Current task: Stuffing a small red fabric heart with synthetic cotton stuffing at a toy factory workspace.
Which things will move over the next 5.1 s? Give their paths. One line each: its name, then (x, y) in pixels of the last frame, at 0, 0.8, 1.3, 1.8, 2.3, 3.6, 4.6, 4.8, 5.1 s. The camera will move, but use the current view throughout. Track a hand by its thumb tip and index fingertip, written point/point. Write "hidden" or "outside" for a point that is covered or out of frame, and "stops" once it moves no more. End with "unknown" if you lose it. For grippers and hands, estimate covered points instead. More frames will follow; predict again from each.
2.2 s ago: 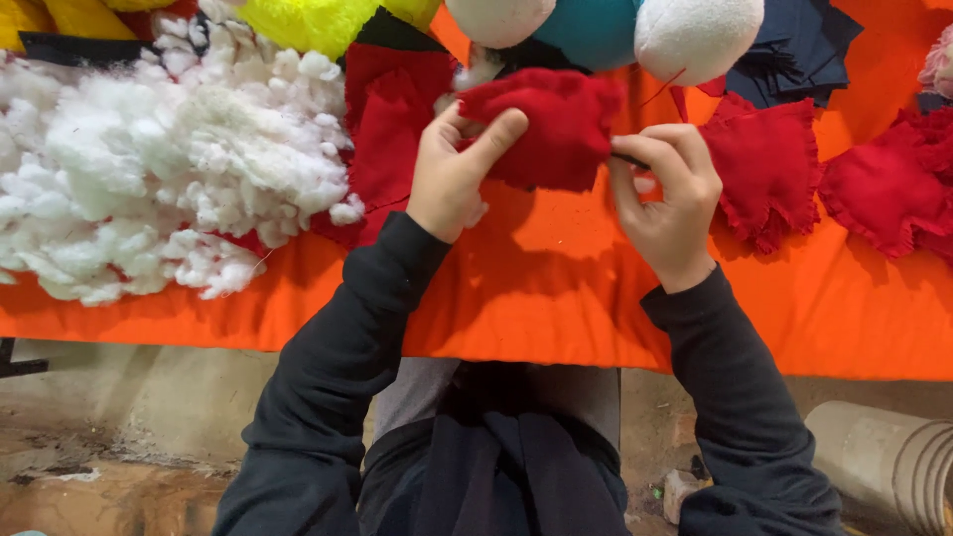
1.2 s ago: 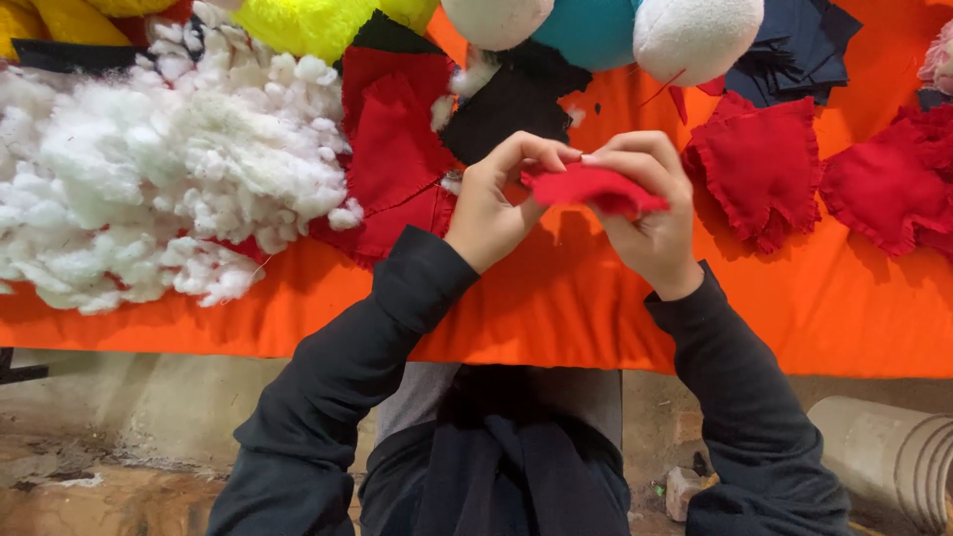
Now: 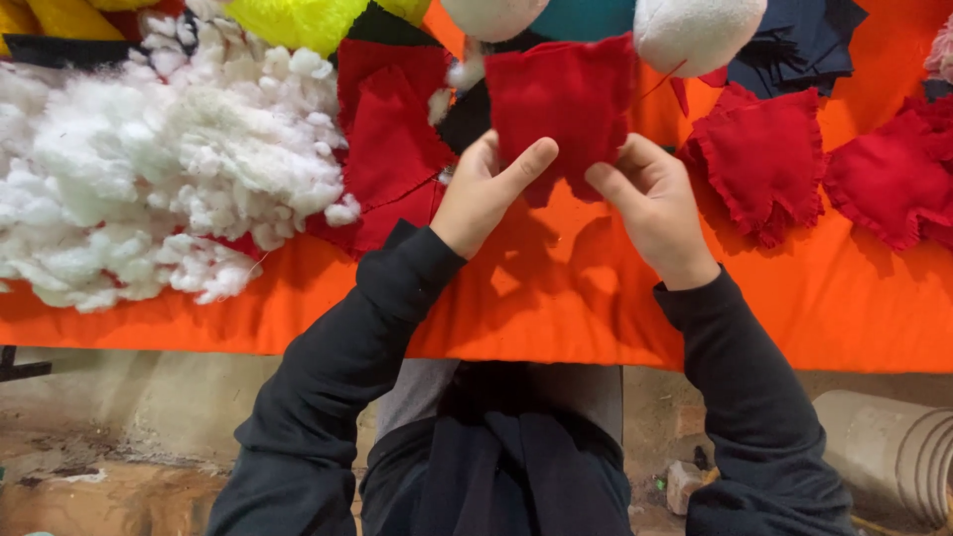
red stitched fabric pouch: (560, 110) (578, 140) (586, 143) (573, 188) (582, 186) (576, 184) (565, 180) (569, 164) (547, 155)
left hand: (556, 138)/(546, 138) (581, 191)/(576, 173) (589, 196)/(582, 172) (574, 180)/(574, 161) (583, 197)/(572, 176) (583, 178)/(572, 160) (582, 176)/(577, 152) (583, 175)/(570, 144) (571, 168)/(558, 150)
right hand: (583, 162)/(584, 163) (583, 170)/(581, 156) (581, 175)/(582, 154) (567, 184)/(587, 135) (580, 184)/(603, 181) (613, 155)/(596, 173) (564, 189)/(591, 194) (582, 156)/(575, 147) (555, 186)/(558, 163)

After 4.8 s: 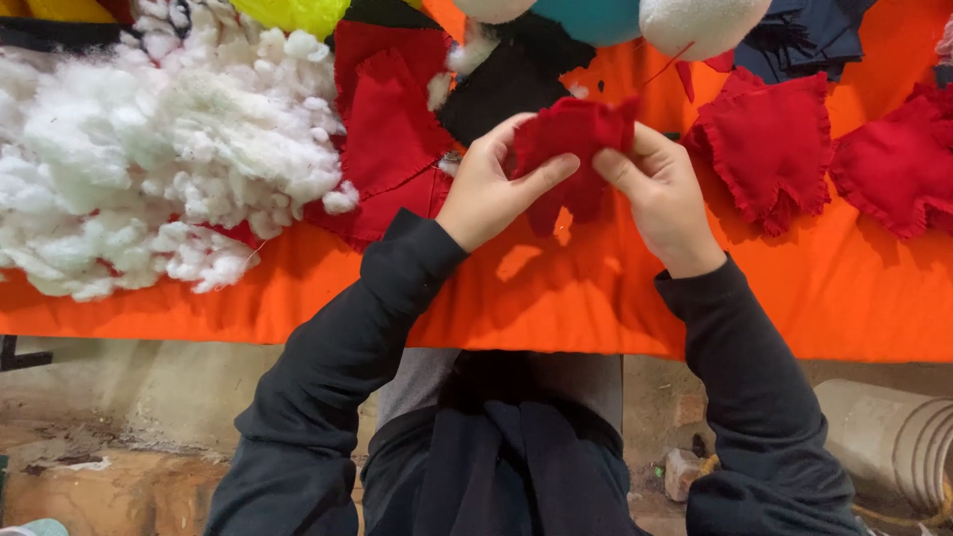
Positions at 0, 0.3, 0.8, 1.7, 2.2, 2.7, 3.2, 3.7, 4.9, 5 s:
red stitched fabric pouch: (572, 149) (550, 141) (593, 104) (590, 122) (579, 125) (585, 120) (581, 123) (594, 128) (568, 158) (568, 158)
left hand: (586, 161)/(573, 128) (574, 153)/(561, 135) (577, 163)/(575, 143) (567, 136)/(571, 126) (559, 130)/(572, 136) (574, 143)/(577, 127) (572, 171)/(559, 154) (582, 157)/(580, 145) (181, 98)/outside (170, 93)/outside
right hand: (586, 141)/(578, 132) (558, 172)/(561, 149) (590, 154)/(597, 126) (582, 162)/(573, 138) (575, 168)/(565, 149) (575, 179)/(565, 162) (569, 172)/(562, 147) (573, 181)/(569, 152) (643, 124)/(674, 79) (640, 128)/(661, 87)

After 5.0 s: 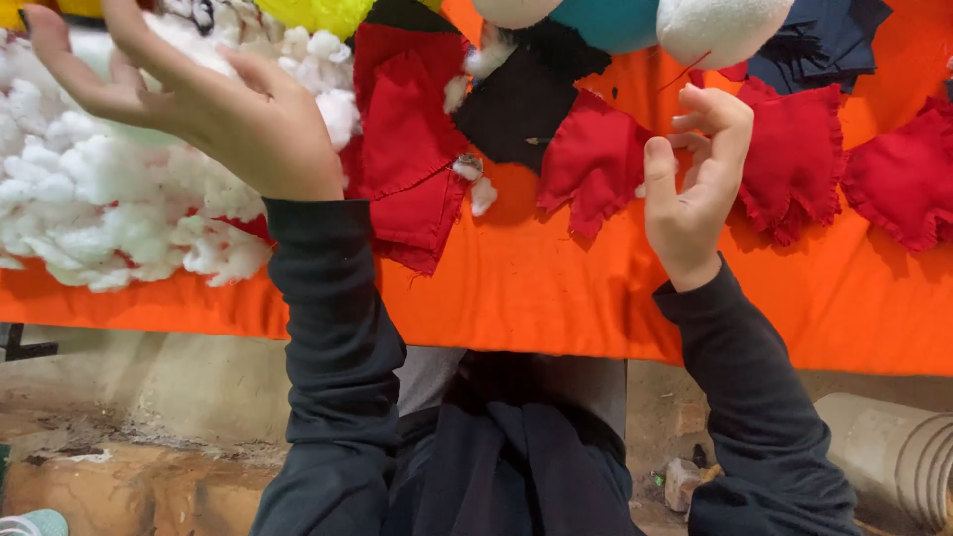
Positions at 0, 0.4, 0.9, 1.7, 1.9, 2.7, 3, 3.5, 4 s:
small tuft of white stuffing: hidden hidden hidden hidden hidden (617, 156) (659, 135) (637, 150) (624, 156)
large clump of white stuffing: hidden (69, 46) (127, 67) (285, 34) (291, 44) (509, 146) (354, 72) (237, 20) (237, 20)
left hand: (203, 88)/outside (113, 10)/outside (120, 19)/(129, 12) (269, 34)/(258, 24) (237, 14)/(223, 37) (522, 110)/(521, 79) (338, 14)/outside (496, 87)/(497, 40) (601, 178)/(591, 147)
right hand: (661, 138)/(684, 99) (643, 141)/(648, 114) (624, 151)/(612, 141) (625, 150)/(608, 147) (621, 155)/(605, 151) (635, 146)/(631, 137) (678, 127)/(669, 96) (634, 144)/(633, 110) (603, 162)/(615, 122)

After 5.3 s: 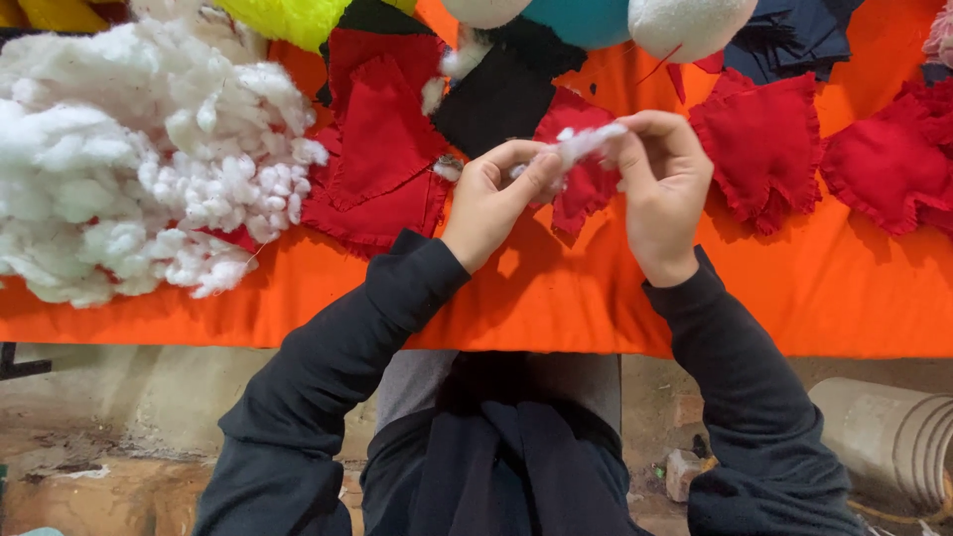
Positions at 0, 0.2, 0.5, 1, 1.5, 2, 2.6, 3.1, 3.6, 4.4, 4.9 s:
small tuft of white stuffing: (581, 144) (577, 144) (567, 158) (558, 152) (559, 160) (552, 159) (571, 148) (561, 157) (574, 150) (575, 166) (589, 152)
left hand: (557, 156)/(562, 150) (552, 160)/(557, 151) (552, 174)/(564, 147) (566, 176)/(555, 131) (558, 171)/(562, 153) (555, 177)/(556, 151) (561, 167)/(571, 148) (572, 185)/(556, 135) (556, 160)/(559, 147) (560, 173)/(564, 162) (564, 172)/(566, 177)
right hand: (617, 126)/(620, 124) (633, 121)/(652, 113) (593, 144)/(598, 120) (581, 155)/(586, 131) (585, 157)/(591, 146) (565, 162)/(571, 134) (579, 151)/(582, 133) (571, 153)/(573, 146) (602, 136)/(599, 122) (572, 169)/(572, 148) (618, 129)/(641, 133)

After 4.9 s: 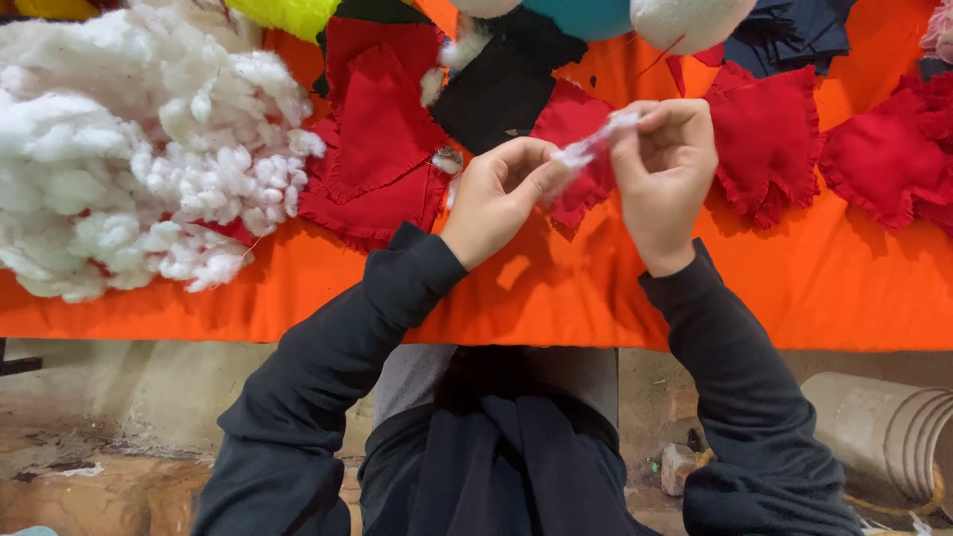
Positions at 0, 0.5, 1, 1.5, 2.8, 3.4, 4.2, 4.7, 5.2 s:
small tuft of white stuffing: (590, 144) (580, 141) (574, 161) (594, 158) (597, 133) (583, 148) (587, 149) (638, 122) (612, 143)
left hand: (564, 164)/(566, 169) (568, 167)/(571, 160) (565, 160)/(572, 149) (555, 183)/(570, 163) (539, 145)/(540, 132) (554, 148)/(550, 121) (554, 155)/(553, 142) (545, 148)/(543, 130) (563, 159)/(555, 135)
right hand: (619, 121)/(643, 125) (601, 139)/(600, 129) (568, 156)/(568, 137) (625, 141)/(610, 140) (616, 133)/(626, 123) (585, 152)/(608, 96) (575, 150)/(589, 136) (627, 118)/(645, 97) (596, 136)/(594, 133)

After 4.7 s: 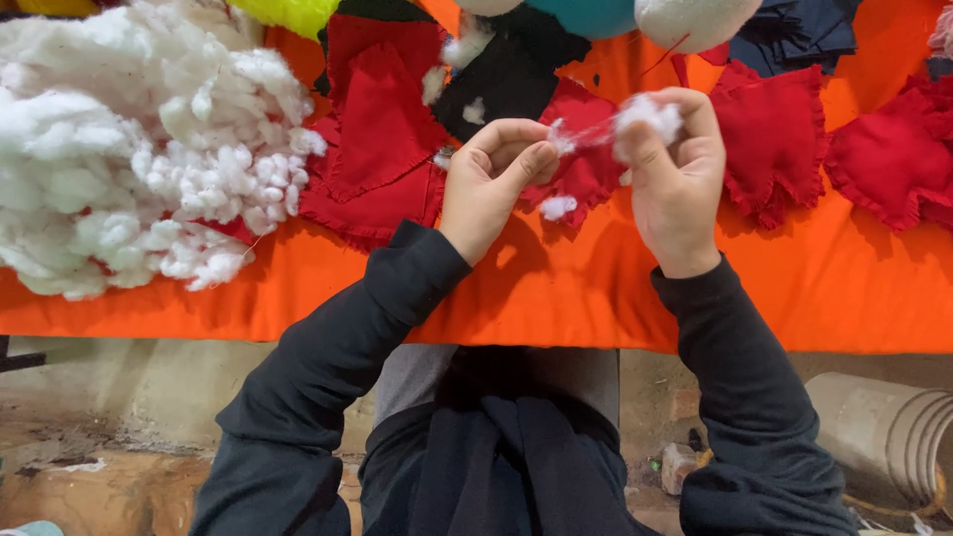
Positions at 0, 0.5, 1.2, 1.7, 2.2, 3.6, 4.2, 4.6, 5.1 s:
red stitched fabric pouch: (579, 153) (579, 153) (579, 153) (579, 153) (578, 128) (574, 140) (589, 121) (531, 108) (522, 106)
small tuft of white stuffing: (643, 122) (616, 143) (582, 158) (665, 116) (575, 153) (630, 150) (630, 172) (603, 179) (615, 132)
left hand: (549, 148)/(548, 130) (568, 159)/(559, 135) (556, 154)/(558, 144) (563, 168)/(559, 128) (554, 178)/(532, 105) (502, 142)/(538, 101) (534, 125)/(517, 85) (537, 124)/(522, 114) (521, 139)/(509, 132)
right hand: (632, 118)/(651, 97) (601, 136)/(599, 133) (574, 164)/(591, 148) (660, 105)/(688, 100) (576, 148)/(602, 128) (643, 182)/(642, 166) (622, 130)/(625, 168) (593, 155)/(583, 128) (614, 131)/(641, 121)

